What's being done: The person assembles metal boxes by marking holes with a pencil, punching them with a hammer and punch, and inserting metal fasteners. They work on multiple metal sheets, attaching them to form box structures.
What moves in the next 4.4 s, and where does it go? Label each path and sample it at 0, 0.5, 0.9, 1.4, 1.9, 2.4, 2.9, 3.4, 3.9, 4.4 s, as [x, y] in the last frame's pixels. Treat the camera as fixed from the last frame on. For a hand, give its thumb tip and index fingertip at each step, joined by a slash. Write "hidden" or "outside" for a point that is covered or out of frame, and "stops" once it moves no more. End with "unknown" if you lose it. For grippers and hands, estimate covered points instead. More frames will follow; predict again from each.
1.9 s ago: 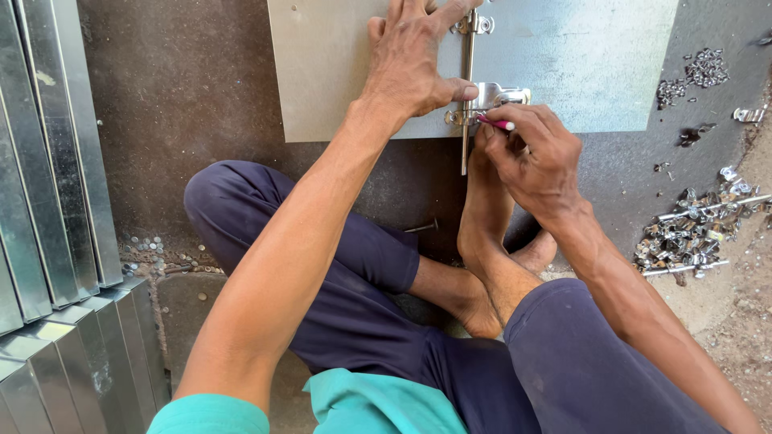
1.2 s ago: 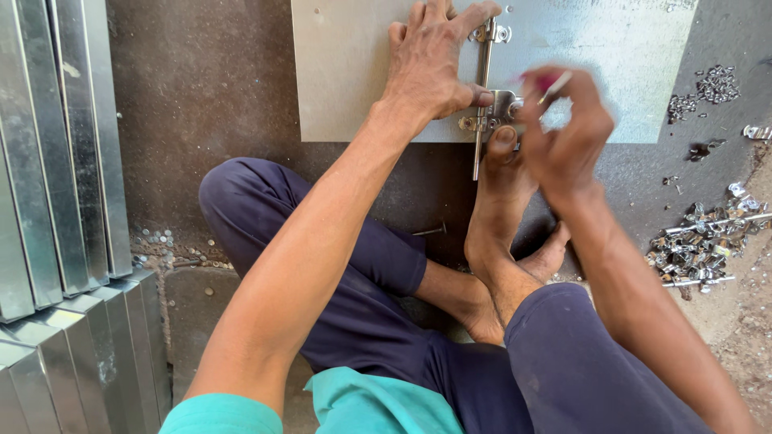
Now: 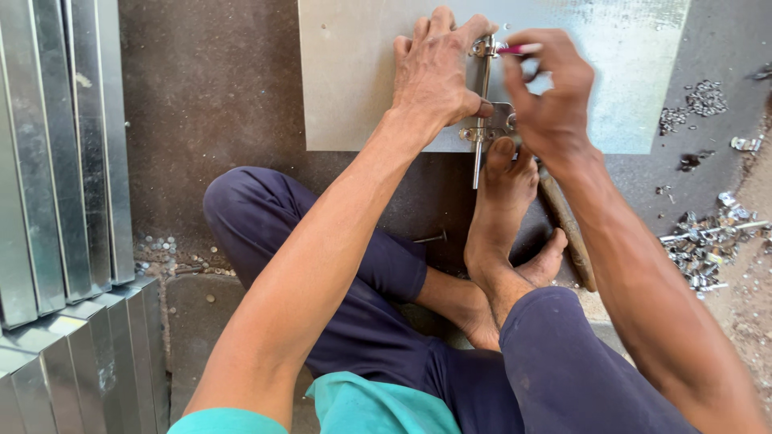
shallow sheet-metal tray panel: [489, 53] [489, 53] [489, 53] [489, 53] [489, 53] [489, 53] [489, 53] [510, 66] [512, 71] [517, 93]
pink marker pen: [516, 49] [556, 131] [484, 143] [531, 133] [534, 118] [613, 183] [605, 180] [598, 177] [591, 175] [591, 175]
sliding bolt latch: [484, 111] [486, 111] [482, 106] [470, 103] [468, 103] [473, 109] [418, 181] [464, 179] stops
large nail punch: [429, 239] [429, 239] [429, 239] [429, 239] [429, 239] [429, 239] [429, 239] [429, 239] [429, 239] [451, 204]
small shiny latch keeper bracket: hidden hidden [533, 116] [523, 112] [517, 120] [519, 123] [574, 146] [589, 158] [601, 168] [611, 176]
left hand: [486, 118]/[492, 28] [494, 107]/[479, 32] [453, 70]/[465, 84] [511, 129]/[515, 101] [508, 131]/[509, 107] [492, 109]/[462, 46] [423, 208]/[455, 187] [393, 98]/[407, 111] [400, 131]/[411, 128] [427, 234]/[424, 211]
right hand: [519, 57]/[520, 47] [566, 126]/[549, 127] [510, 157]/[510, 144] [533, 139]/[537, 127] [539, 121]/[541, 111] [609, 193]/[624, 178] [581, 161]/[586, 156] [654, 124]/[633, 138] [641, 121]/[630, 136] [577, 204]/[588, 195]

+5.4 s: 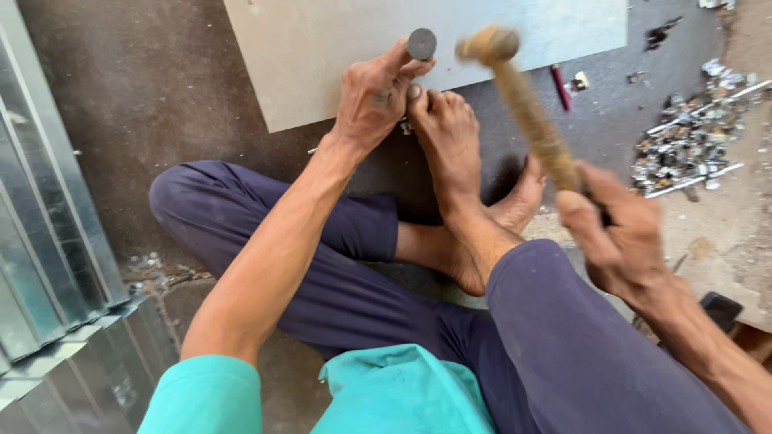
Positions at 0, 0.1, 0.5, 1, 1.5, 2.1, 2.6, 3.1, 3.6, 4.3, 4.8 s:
shallow sheet-metal tray panel: [428, 22] [428, 22] [428, 22] [428, 22] [428, 22] [428, 22] [428, 22] [428, 22] [428, 22] [426, 4] outside
wooden-handled hammer: [531, 118] [561, 110] [558, 111] [543, 109] [675, 124] [601, 107] [583, 92] [637, 111] [688, 141] [672, 33] [468, 70]
large nail punch: [419, 51] [421, 51] [424, 51] [413, 41] [464, 42] [493, 2] [506, 9] [515, 24] [506, 36] [232, 58] outside
left hand: [420, 58]/[422, 33] [420, 59]/[424, 33] [426, 57]/[428, 38] [420, 53]/[423, 31] [457, 60]/[462, 34] [479, 23]/[484, 7] [492, 28]/[501, 2] [490, 42]/[506, 26] [494, 56]/[501, 40] [229, 63]/[228, 52] outside
right hand: [562, 197]/[554, 170] [578, 189]/[582, 144] [579, 175]/[571, 171] [565, 178]/[567, 147] [585, 182]/[578, 172] [591, 194]/[595, 175] [594, 176]/[586, 158] [617, 191]/[625, 162] [610, 187]/[600, 180] [596, 55]/[639, 46] [484, 139]/[500, 95]

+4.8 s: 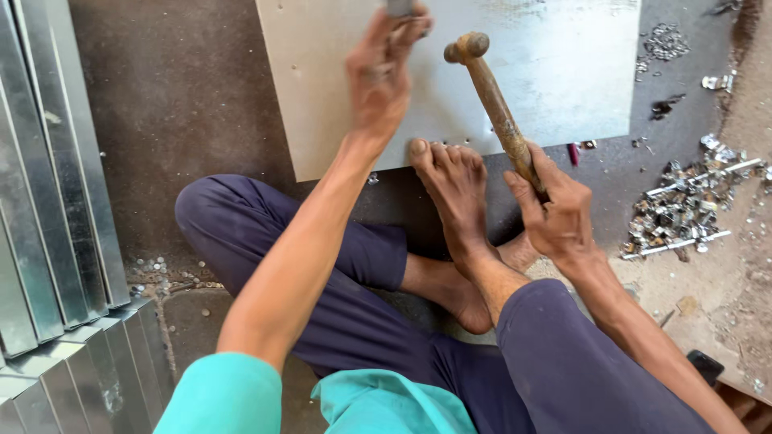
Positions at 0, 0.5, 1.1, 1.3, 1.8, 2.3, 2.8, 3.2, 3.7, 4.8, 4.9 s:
sliding bolt latch: [372, 177] [372, 177] [372, 177] [372, 177] [372, 177] [372, 177] [372, 177] [372, 177] [401, 178] [321, 189] [328, 180]
wooden-handled hammer: [499, 115] [519, 98] [630, 84] [570, 86] [702, 86] [600, 148] [576, 224] stops
large nail punch: [401, 14] [440, 23] [446, 26] [435, 14] [488, 23] [460, 17] [421, 221] stops
left hand: [414, 21]/[418, 5] [439, 32]/[445, 15] [445, 39]/[451, 17] [442, 7]/outside [489, 34]/[499, 8] [470, 23]/[480, 24] [390, 177]/[389, 169] [390, 187]/[367, 131] [382, 191]/[385, 165] [291, 195]/[297, 168] [299, 193]/[295, 162]
right hand: [511, 176]/[527, 138] [523, 163]/[541, 130] [574, 143]/[580, 138] [565, 157]/[574, 135] [632, 137]/[642, 115] [586, 202]/[606, 174] [584, 184]/[597, 171] [616, 161]/[619, 148] [646, 151]/[652, 150] [674, 98]/[671, 93] [668, 113]/[665, 107]

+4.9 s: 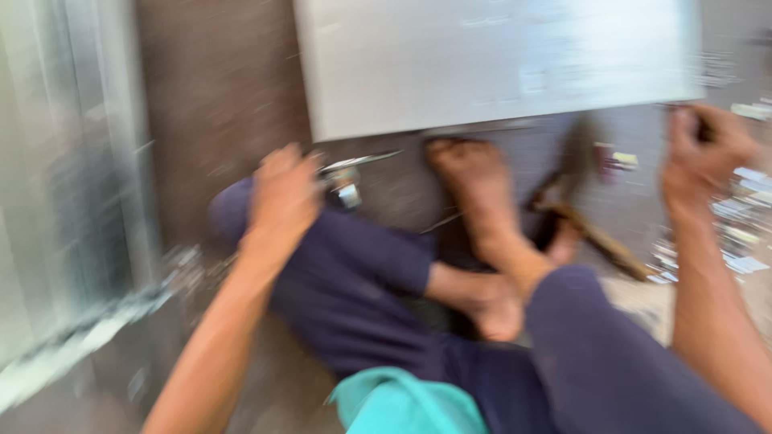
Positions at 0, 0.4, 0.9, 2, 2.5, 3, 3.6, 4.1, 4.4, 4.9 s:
shallow sheet-metal tray panel: [501, 39] [501, 39] [501, 39] [501, 39] [501, 39] [501, 39] [485, 26] outside outside outside
sliding bolt latch: [345, 172] [383, 167] [360, 180] [369, 168] stops
small shiny hasp plate: hidden [427, 148] [427, 148] [468, 123] [475, 134] [488, 123] stops
small metal staple fastener: hidden hidden hidden [477, 134] [477, 126] [493, 99] [488, 90] hidden hidden hidden
dark steel anvil block: [480, 127] [480, 127] [480, 127] [480, 127] [480, 127] [480, 127] [480, 127] [480, 127] [480, 127] [481, 45]
left hand: [315, 184]/[314, 154] [384, 185]/[377, 176] [359, 180]/[356, 178] [467, 157]/[470, 131] [466, 161]/[470, 144] [472, 107]/[470, 93] [470, 90]/[471, 82] [372, 99]/[385, 56] [533, 33]/[552, 24] outside
right hand: [689, 125]/[686, 118] [545, 140]/[549, 144] [528, 144]/[535, 144] [486, 154]/[488, 144] [506, 144]/[503, 130] [514, 101]/[520, 81] [500, 83]/[505, 53] [541, 27]/outside outside [531, 8]/[496, 32]

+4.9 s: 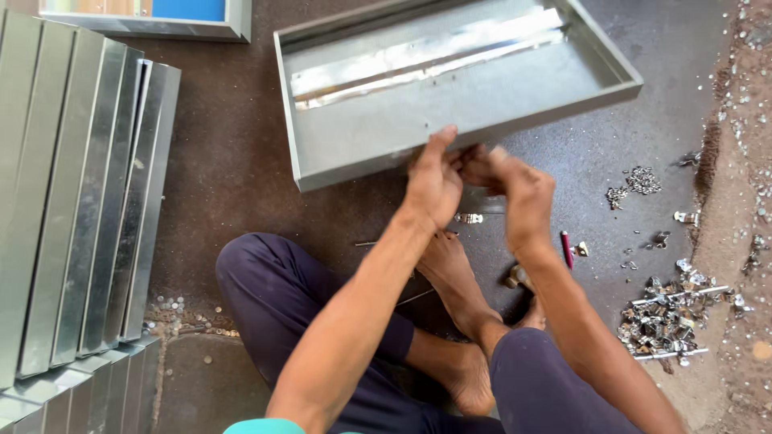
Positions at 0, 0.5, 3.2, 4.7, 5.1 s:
shallow sheet-metal tray panel: [446, 75] [432, 38] [356, 17] [466, 83] [412, 114]
dark steel anvil block: [454, 164] [462, 123] [454, 195] stops
left hand: [447, 134]/[450, 132] [428, 76]/[431, 83] outside [424, 89]/[427, 96] [419, 192]/[422, 188]
right hand: [493, 157]/[471, 167] [434, 135]/[470, 124] [646, 222]/[639, 222] [513, 119]/[489, 108] [485, 169]/[469, 179]

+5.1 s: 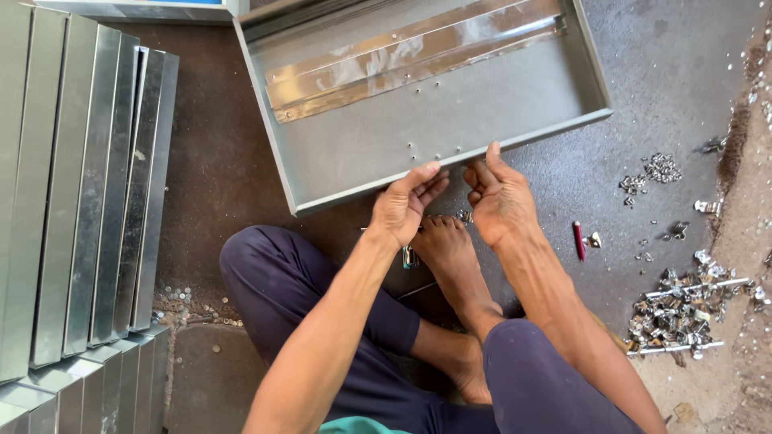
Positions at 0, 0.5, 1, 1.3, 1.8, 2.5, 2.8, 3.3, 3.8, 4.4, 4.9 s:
shallow sheet-metal tray panel: [422, 87] [433, 92] [424, 103] [428, 106] [437, 111] [435, 109] [433, 106] [454, 100] [481, 105] [475, 103] [444, 90]
wooden-handled hammer: hidden [567, 309] [572, 314] [525, 230] [527, 199] [506, 200] [501, 206] [563, 116] [554, 195] [617, 279] [538, 269]
left hand: [429, 169]/[432, 165] [431, 175]/[426, 163] [427, 171]/[419, 157] [430, 173]/[421, 158] [432, 175]/[418, 157] [429, 173]/[416, 155] [431, 176]/[413, 156] [458, 155]/[459, 161] [444, 161]/[430, 145] [440, 160]/[431, 146] [437, 151]/[433, 157]
right hand: [497, 146]/[481, 156] [563, 319]/[584, 299] [588, 348]/[603, 342] [540, 288]/[541, 278] [519, 249]/[516, 266] [501, 250]/[508, 258] [535, 245]/[537, 254] [507, 150]/[537, 138] [546, 247]/[541, 260] [445, 237]/[439, 226] [567, 300]/[576, 300]

